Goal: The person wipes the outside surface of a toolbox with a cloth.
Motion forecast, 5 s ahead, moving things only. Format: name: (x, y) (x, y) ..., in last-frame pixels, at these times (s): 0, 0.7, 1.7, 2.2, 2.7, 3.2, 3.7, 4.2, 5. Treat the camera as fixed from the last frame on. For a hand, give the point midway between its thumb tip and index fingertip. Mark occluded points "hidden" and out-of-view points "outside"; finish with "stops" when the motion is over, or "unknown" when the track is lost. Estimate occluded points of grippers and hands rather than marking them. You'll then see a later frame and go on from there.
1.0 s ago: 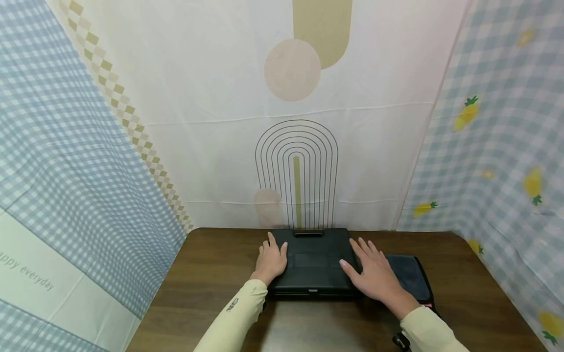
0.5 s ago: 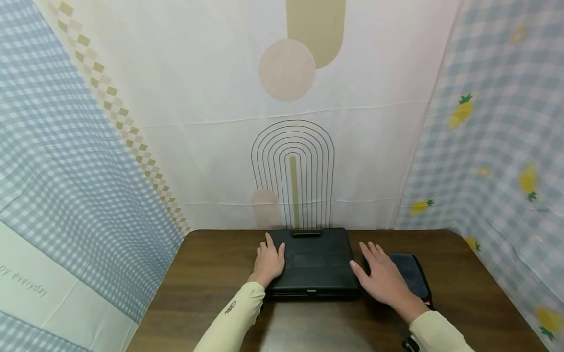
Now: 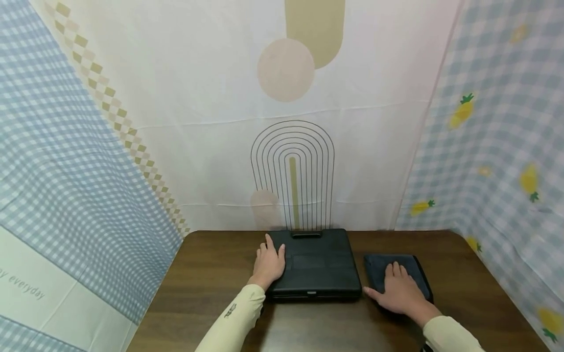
dark gray cloth: (397, 277) hidden (375, 251) (367, 244) (342, 241) (334, 236) (329, 240) stops

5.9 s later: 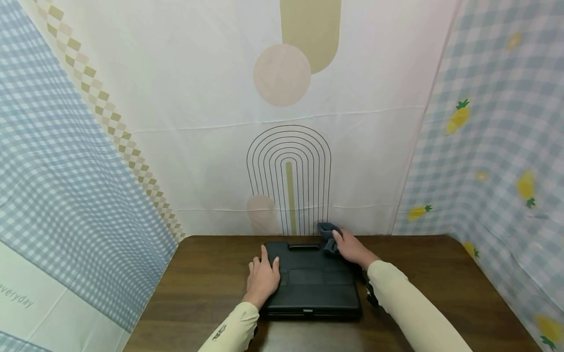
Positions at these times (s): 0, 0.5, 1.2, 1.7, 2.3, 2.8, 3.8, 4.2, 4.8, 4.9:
dark gray cloth: (334, 241) (335, 240) (341, 251) (348, 275) (351, 289) (347, 288) (320, 287) (318, 281) (319, 260) (320, 257)
right hand: (334, 230) (338, 229) (346, 242) (346, 268) (346, 286) (332, 297) (302, 303) (298, 290) (299, 258) (299, 255)

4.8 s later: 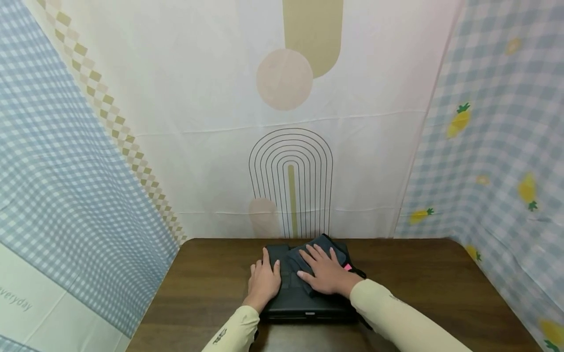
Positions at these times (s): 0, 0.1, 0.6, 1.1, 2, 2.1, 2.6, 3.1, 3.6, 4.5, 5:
dark gray cloth: (321, 263) (322, 260) (320, 256) (320, 254) (333, 246) (333, 246) (334, 248) (340, 264) (347, 294) (348, 294) (331, 292)
right hand: (300, 261) (300, 258) (302, 251) (304, 250) (330, 238) (331, 238) (332, 242) (337, 260) (341, 293) (335, 308) (314, 306)

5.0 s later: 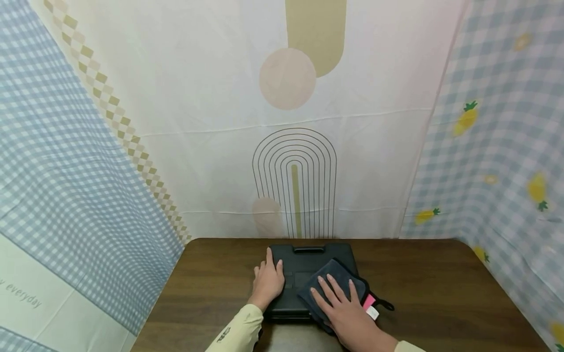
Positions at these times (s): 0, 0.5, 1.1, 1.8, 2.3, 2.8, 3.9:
dark gray cloth: (335, 292) (335, 293) (351, 294) (352, 278) (347, 252) (344, 252) (328, 251)
right hand: (318, 307) (319, 308) (348, 296) (357, 268) (354, 240) (347, 237) (322, 238)

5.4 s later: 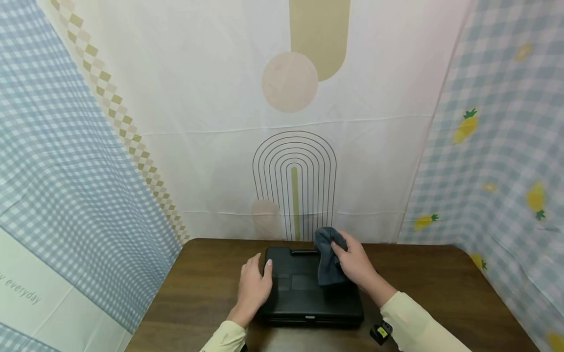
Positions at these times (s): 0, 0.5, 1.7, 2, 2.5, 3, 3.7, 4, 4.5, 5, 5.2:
dark gray cloth: (331, 255) (306, 265) (278, 271) (250, 274) (247, 275) (245, 275) (243, 277) (233, 274) (259, 270) (266, 273) (266, 273)
left hand: (268, 255) (291, 245) (279, 253) (249, 256) (244, 258) (244, 258) (241, 260) (233, 251) (270, 257) (277, 265) (276, 266)
right hand: (331, 238) (306, 245) (305, 252) (332, 245) stops

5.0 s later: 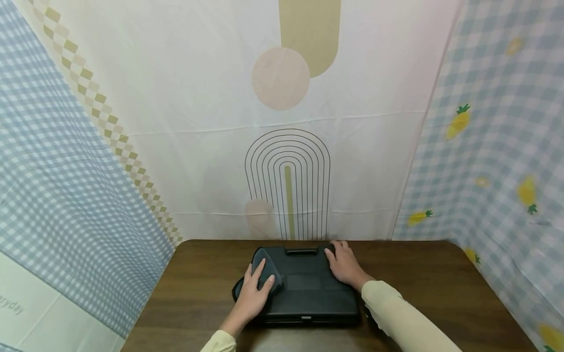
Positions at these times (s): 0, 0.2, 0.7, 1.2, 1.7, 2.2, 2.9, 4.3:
dark gray cloth: (262, 274) (261, 274) (264, 262) (265, 253) (267, 254) (282, 252) (293, 253) (270, 250)
left hand: (272, 266) (272, 267) (272, 253) (278, 243) (284, 243) (307, 245) (318, 245) (274, 241)

